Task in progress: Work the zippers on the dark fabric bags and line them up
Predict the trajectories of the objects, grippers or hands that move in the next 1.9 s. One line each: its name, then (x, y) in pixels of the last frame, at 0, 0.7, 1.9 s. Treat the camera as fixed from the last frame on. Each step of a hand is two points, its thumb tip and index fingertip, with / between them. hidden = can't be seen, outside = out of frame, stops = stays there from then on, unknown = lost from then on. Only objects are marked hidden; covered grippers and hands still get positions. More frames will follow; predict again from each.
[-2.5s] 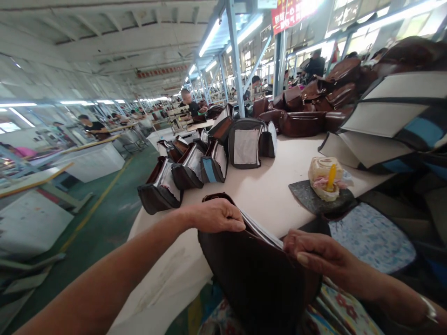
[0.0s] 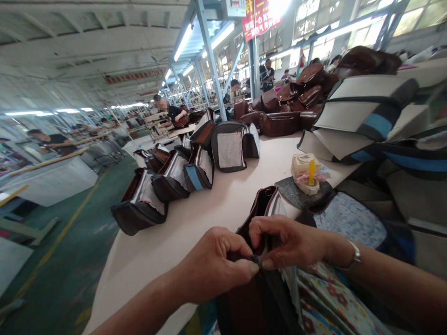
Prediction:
left hand: (253, 269)/(249, 276) (262, 273)/(251, 276) (242, 270)/(239, 280)
right hand: (265, 274)/(259, 252) (266, 277)/(262, 257) (256, 252)/(265, 260)

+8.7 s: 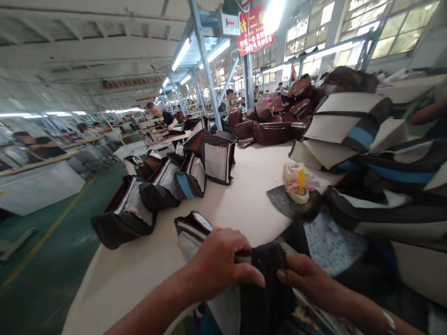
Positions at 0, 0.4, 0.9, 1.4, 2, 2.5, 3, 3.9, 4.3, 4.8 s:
dark fabric bag with white and blue lining: (234, 279) (242, 252) (252, 225) (248, 222) (245, 225) (241, 225) (240, 231) (238, 225) (227, 233) (230, 234)
left hand: (270, 284)/(246, 261) (282, 245)/(256, 239) (279, 228)/(272, 224) (273, 217)/(267, 223) (270, 213)/(262, 220) (260, 207)/(251, 219) (269, 214)/(250, 225) (212, 221)/(214, 221) (230, 235)/(225, 238) (221, 236)/(217, 236)
right hand: (278, 274)/(274, 286) (283, 250)/(272, 262) (295, 212)/(284, 204) (279, 210)/(275, 211) (269, 214)/(271, 212) (267, 215)/(264, 210) (269, 230)/(262, 229) (248, 240)/(252, 222) (234, 238)/(237, 232) (235, 234)/(239, 231)

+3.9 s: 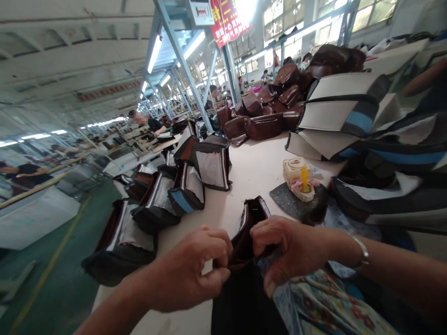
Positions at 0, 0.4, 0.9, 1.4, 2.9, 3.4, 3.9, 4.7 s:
dark fabric bag with white and blue lining: (251, 279) (240, 299) (244, 294) (248, 291) (249, 292) (251, 296) (248, 301) (252, 304)
left hand: (218, 274)/(221, 279) (246, 305)/(238, 304) (233, 296)/(228, 301) (237, 291)/(232, 301) (252, 287)/(241, 311) (246, 294)/(251, 302) (231, 299)/(232, 301) (254, 307)/(253, 307)
right hand: (270, 310)/(268, 271) (252, 316)/(253, 293) (250, 296)/(254, 286) (253, 290)/(259, 284) (274, 298)/(260, 297) (262, 292)/(277, 299) (250, 301)/(271, 299) (262, 278)/(264, 296)

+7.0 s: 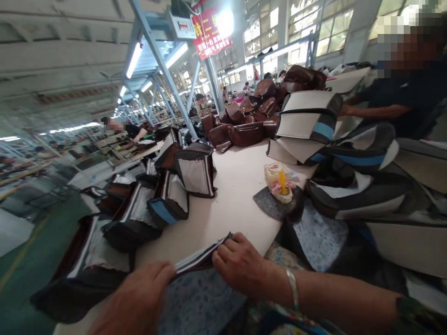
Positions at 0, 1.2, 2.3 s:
dark fabric bag with white and blue lining: (203, 288) (213, 287) (225, 280)
left hand: (152, 295)/(176, 279) (230, 283)/(230, 266) (246, 271)/(232, 273)
right hand: (219, 267)/(220, 268) (241, 298)/(239, 264) (248, 268)/(247, 262)

